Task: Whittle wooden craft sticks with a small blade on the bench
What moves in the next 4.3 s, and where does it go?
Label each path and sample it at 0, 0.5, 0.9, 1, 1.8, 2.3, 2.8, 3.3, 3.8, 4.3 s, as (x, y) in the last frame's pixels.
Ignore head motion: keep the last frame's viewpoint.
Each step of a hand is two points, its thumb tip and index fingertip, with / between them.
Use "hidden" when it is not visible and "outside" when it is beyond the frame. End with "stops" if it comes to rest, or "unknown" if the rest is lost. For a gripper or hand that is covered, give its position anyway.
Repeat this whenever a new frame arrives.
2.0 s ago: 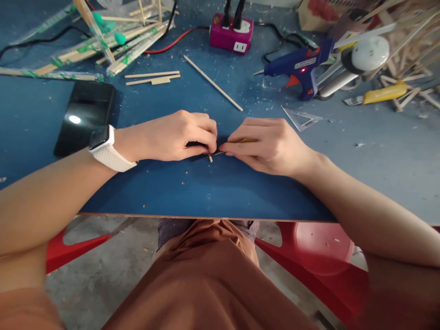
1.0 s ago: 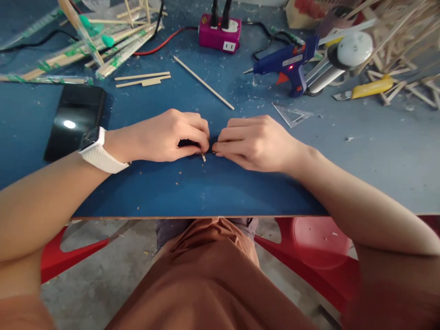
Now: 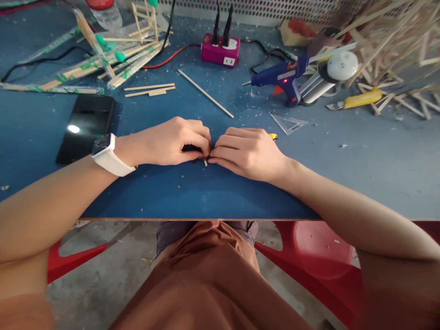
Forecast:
yellow utility knife with ribbed end: (272, 137) (285, 131) (284, 131) (284, 131) (283, 132) (284, 133) (283, 135) (284, 135) (283, 136) (280, 139)
right hand: (209, 160)/(213, 157) (227, 155)/(218, 158) (226, 154)/(219, 156) (226, 153)/(218, 157) (222, 155)/(218, 158) (222, 155)/(217, 158) (220, 154)/(217, 156) (221, 155)/(217, 157) (219, 156)/(215, 158) (216, 157)/(217, 161)

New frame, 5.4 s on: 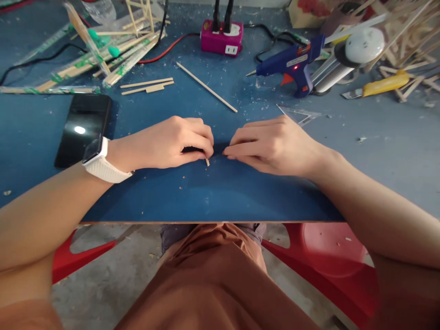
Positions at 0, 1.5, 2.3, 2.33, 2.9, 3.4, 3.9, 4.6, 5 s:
yellow utility knife with ribbed end: hidden (297, 136) (297, 141) (298, 141) (298, 144) (298, 143) (292, 144) (295, 134) (294, 134)
right hand: (231, 152)/(223, 154) (227, 154)/(225, 157) (225, 155)/(222, 159) (224, 155)/(222, 159) (224, 158)/(223, 159) (225, 157)/(224, 160) (221, 156)/(220, 160) stops

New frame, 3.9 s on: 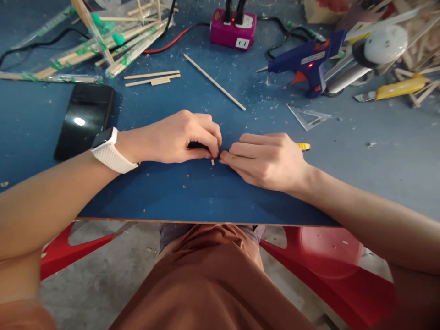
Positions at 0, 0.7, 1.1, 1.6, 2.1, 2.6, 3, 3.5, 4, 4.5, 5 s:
yellow utility knife with ribbed end: (303, 147) (307, 136) (306, 136) (304, 136) (302, 136) (301, 136) stops

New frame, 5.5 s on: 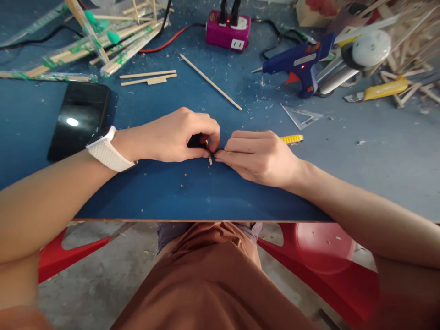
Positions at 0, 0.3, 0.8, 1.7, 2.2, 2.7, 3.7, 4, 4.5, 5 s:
left hand: (207, 151)/(207, 154) (207, 151)/(203, 151) (207, 152)/(207, 153) (206, 151)/(207, 154) (208, 150)/(205, 155) (207, 151)/(207, 155) (207, 151)/(206, 156) (212, 151)/(209, 161) (213, 151)/(207, 162) (215, 151)/(210, 164)

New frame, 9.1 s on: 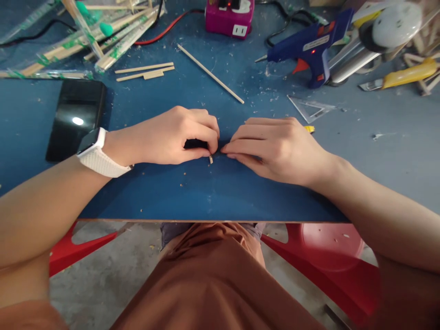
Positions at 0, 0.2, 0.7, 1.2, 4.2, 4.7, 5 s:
short wooden stick: (210, 159) (211, 159) (210, 158) (211, 159) (207, 151) (205, 153) (204, 153)

